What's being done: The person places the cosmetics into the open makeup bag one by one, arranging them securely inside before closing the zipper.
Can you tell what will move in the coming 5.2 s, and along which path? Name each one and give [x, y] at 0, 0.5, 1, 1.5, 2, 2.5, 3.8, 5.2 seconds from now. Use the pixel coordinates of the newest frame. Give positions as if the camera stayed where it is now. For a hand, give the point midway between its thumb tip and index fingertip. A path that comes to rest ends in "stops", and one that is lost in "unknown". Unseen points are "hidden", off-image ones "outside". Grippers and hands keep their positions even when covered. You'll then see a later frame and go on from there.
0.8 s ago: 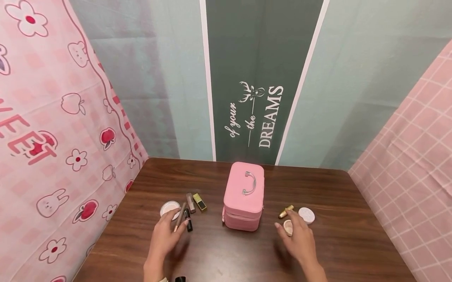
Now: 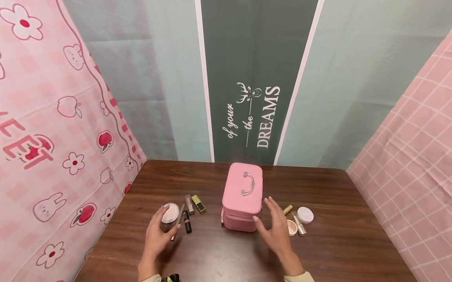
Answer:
round white powder jar: [169, 213] [169, 213] [169, 213] [169, 213] [170, 213] [171, 215] [170, 213] [185, 206]
left hand: [176, 219] [169, 218] [165, 220] [166, 220] [169, 219] [170, 220] [171, 216] [189, 209]
right hand: [265, 211] [254, 205] [244, 198] [238, 201] [237, 204] [241, 206] [251, 203] [275, 194]

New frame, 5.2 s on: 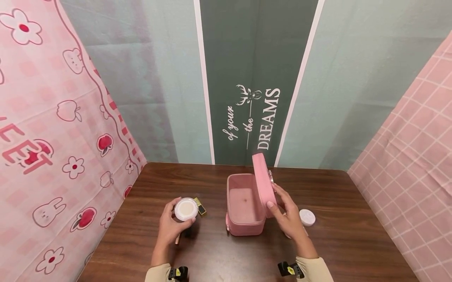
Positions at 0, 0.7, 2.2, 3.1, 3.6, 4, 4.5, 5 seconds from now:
pink makeup bag: [250, 201] [256, 201] [260, 202] stops
round white powder jar: [186, 209] [198, 207] [219, 196] [229, 187] [237, 185] [240, 184] [244, 184] [249, 184]
left hand: [189, 212] [202, 209] [224, 198] [233, 189] [241, 187] [244, 186] [247, 187] [253, 187]
right hand: [276, 196] [290, 201] [306, 210] [307, 212] stops

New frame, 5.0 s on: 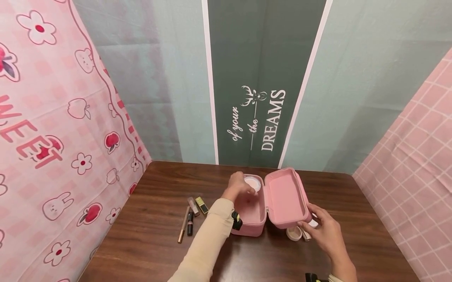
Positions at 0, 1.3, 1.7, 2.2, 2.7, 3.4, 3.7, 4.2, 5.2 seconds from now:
round white powder jar: [252, 184] [253, 197] [253, 196] [249, 197] stops
left hand: [256, 188] [257, 200] [258, 204] [253, 204] [247, 205] [232, 206] [228, 209] [221, 212] [205, 221]

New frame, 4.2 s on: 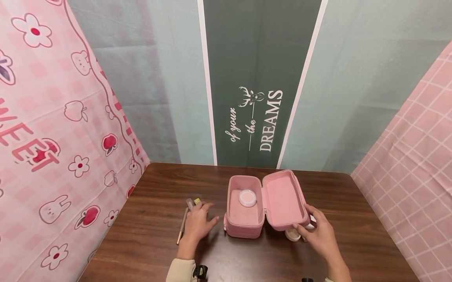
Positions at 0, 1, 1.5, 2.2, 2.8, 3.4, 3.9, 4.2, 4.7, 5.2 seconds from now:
black lipstick: [188, 225] [188, 225] [188, 225] [189, 223] [190, 223] [190, 224] [189, 219] [190, 215] [195, 210] [202, 203]
left hand: [219, 214] [204, 222] [197, 224] [194, 228] [192, 228] [192, 231] [192, 224] [193, 220] [199, 215] [207, 208]

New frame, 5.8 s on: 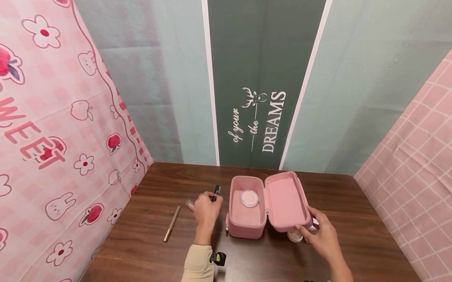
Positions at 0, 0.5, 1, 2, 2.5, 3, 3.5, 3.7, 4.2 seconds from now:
black lipstick: [215, 193] [223, 192] [231, 184] [236, 186] [238, 200] stops
left hand: [220, 198] [229, 196] [236, 189] [238, 187] [240, 189] [235, 199] [220, 207] [214, 207] [197, 211]

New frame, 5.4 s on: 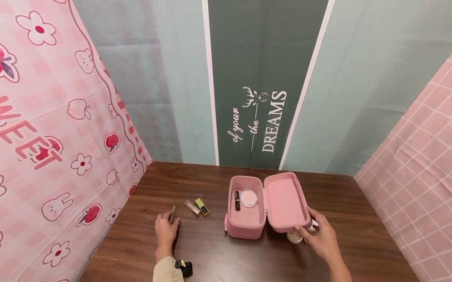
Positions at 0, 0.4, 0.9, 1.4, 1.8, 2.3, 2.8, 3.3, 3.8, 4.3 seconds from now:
slim gold makeup pencil: [170, 219] [171, 218] [170, 217] [174, 210] [181, 202] [190, 193] [200, 188] [210, 187] [219, 186] [228, 186]
left hand: [177, 218] [174, 220] [171, 219] [177, 210] [184, 202] [193, 192] [206, 186] [215, 186] [224, 185] [235, 185]

